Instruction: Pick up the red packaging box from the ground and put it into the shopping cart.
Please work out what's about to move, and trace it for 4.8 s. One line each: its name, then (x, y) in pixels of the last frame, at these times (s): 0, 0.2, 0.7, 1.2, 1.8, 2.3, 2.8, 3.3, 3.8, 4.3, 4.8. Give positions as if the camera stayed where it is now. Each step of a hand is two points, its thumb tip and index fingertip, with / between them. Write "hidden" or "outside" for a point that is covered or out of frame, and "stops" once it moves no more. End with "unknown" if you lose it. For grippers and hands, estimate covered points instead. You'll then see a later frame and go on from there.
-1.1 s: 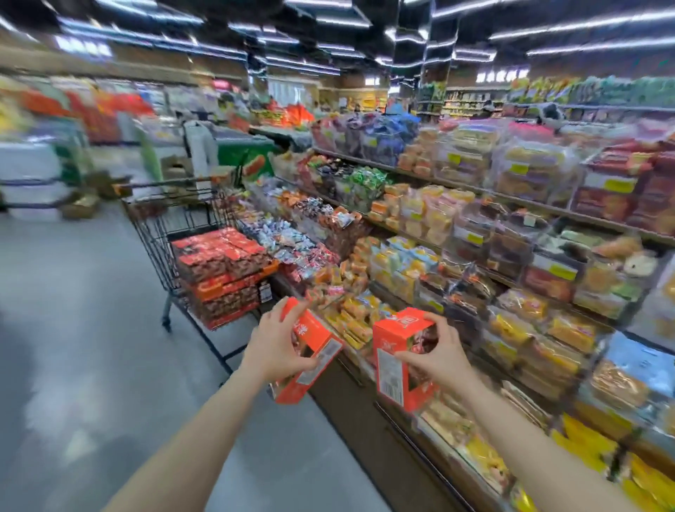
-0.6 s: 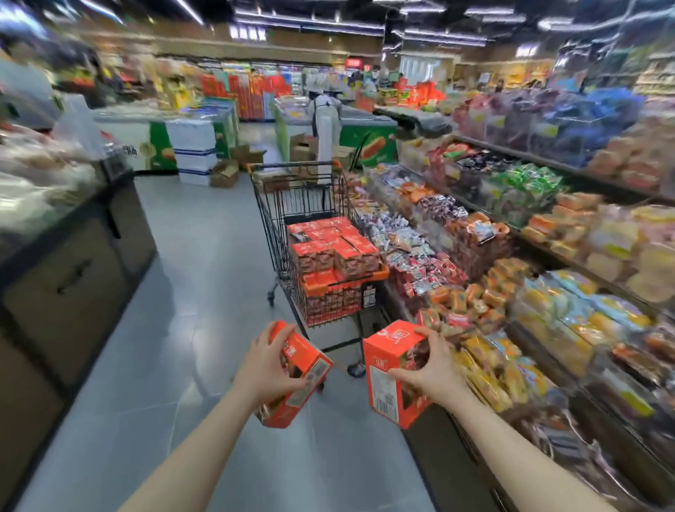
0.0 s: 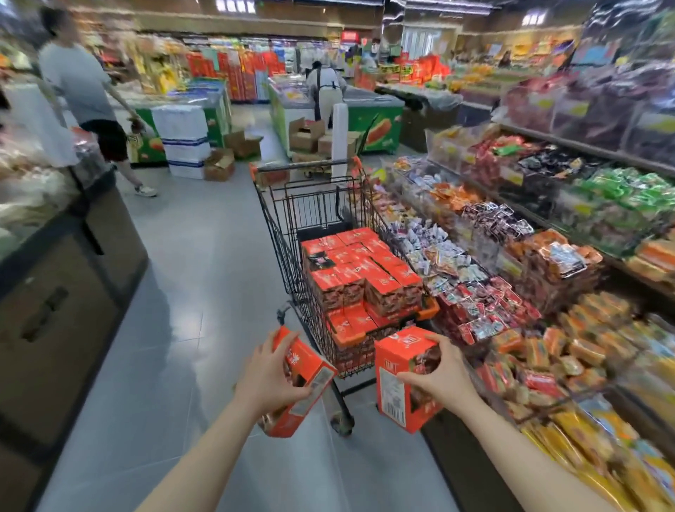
red packaging box: (297, 384) (294, 348) (286, 287) (304, 253) (340, 248) (340, 245) (335, 241) (338, 247) (335, 262) (336, 286) (334, 289)
red packaging box: (408, 378) (385, 329) (350, 272) (335, 269) (356, 266) (352, 266) (342, 236) stops
left hand: (313, 389)/(297, 331) (306, 351)/(294, 306) (293, 286)/(286, 256) (306, 255)/(318, 230) (338, 250)/(359, 236) (325, 249)/(357, 242) (317, 243)/(350, 233) (322, 246)/(365, 239) (318, 257)/(353, 260) (321, 278)/(345, 279) (337, 277)/(355, 281)
right hand: (398, 376)/(422, 334) (380, 335)/(401, 303) (347, 281)/(373, 266) (338, 284)/(370, 281) (343, 280)/(371, 292) (342, 286)/(354, 291) (343, 241)/(365, 251) (339, 255)/(349, 262) (327, 280)/(364, 269) (329, 295)/(357, 288) (330, 296)/(352, 297)

